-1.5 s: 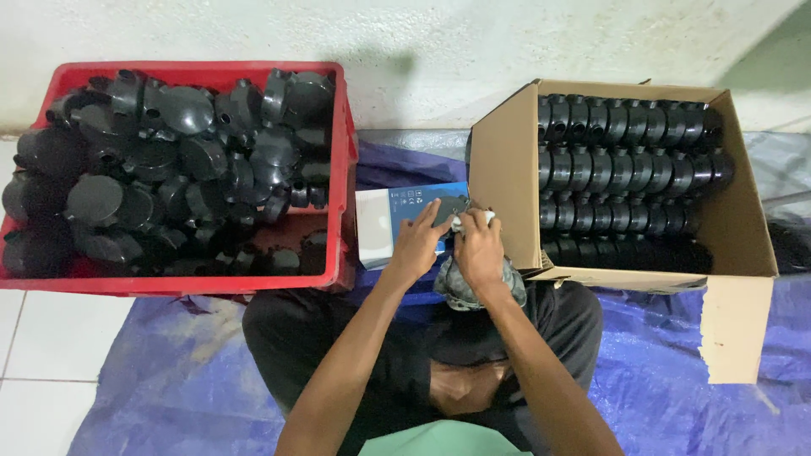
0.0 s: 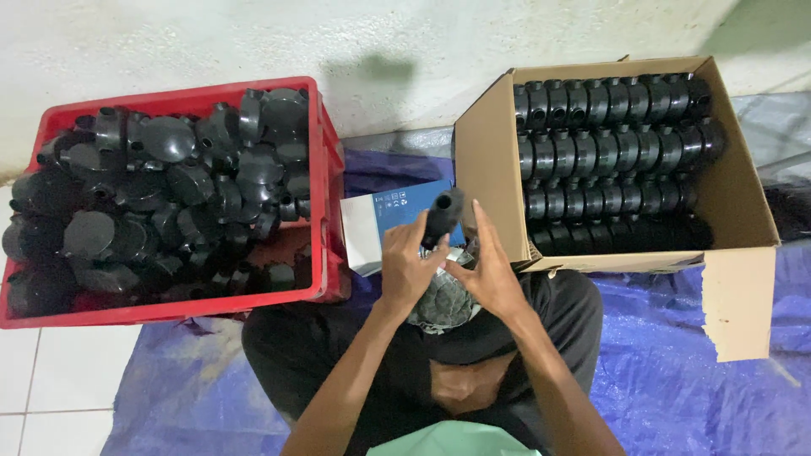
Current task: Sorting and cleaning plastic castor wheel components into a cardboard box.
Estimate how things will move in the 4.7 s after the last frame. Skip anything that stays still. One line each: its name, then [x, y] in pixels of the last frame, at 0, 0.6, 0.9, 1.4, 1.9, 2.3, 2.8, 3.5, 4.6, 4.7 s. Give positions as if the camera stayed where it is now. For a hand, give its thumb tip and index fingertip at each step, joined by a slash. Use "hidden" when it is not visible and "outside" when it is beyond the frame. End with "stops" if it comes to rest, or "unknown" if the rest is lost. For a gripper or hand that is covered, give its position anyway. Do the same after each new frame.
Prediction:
black round plastic castor component: [442, 218] [541, 209] [600, 188] [636, 187] [635, 172] [632, 174] [670, 178] [665, 178] [627, 173] [627, 175]
left hand: [447, 241]/[426, 212] [553, 231]/[536, 185] [617, 212]/[603, 165] [558, 180]/[581, 136] [526, 171]/[562, 137] [571, 189]/[578, 134] [569, 177]/[600, 146] [563, 184]/[594, 157] [511, 175]/[558, 143] [506, 174]/[551, 140]
right hand: [442, 265]/[478, 200] [519, 248]/[562, 187] [574, 222]/[631, 165] [620, 196]/[648, 180] [622, 181]/[651, 167] [617, 183]/[638, 174] [651, 185]/[682, 176] [649, 187]/[680, 175] [616, 184]/[635, 174] [616, 185]/[635, 176]

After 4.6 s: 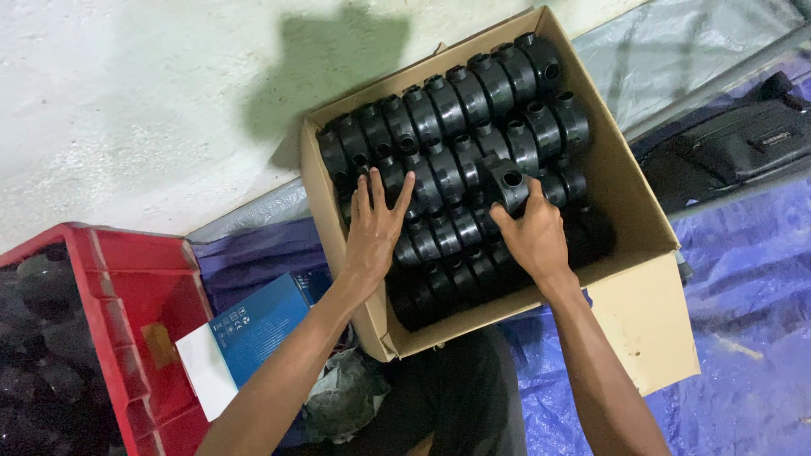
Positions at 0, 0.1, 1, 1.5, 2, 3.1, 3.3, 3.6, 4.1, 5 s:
black round plastic castor component: [506, 186] [508, 187] [565, 174] [595, 170] [594, 157] [612, 154] [613, 154] [608, 145] [606, 154] [571, 171]
left hand: [380, 224]/[410, 177] [375, 224]/[403, 174] [508, 195]/[499, 164] [521, 179]/[528, 139] [534, 166]/[538, 113] [548, 151]/[583, 120] [548, 151]/[582, 119] [543, 150]/[577, 119] [546, 152]/[581, 120] [406, 254]/[402, 223]
right hand: [495, 206]/[518, 182] [496, 207]/[520, 182] [545, 191]/[578, 176] [575, 188]/[623, 163] [573, 179]/[623, 160] [589, 175]/[639, 159] [591, 174]/[640, 159] [591, 162]/[637, 151] [586, 172]/[636, 149] [559, 192]/[603, 154]

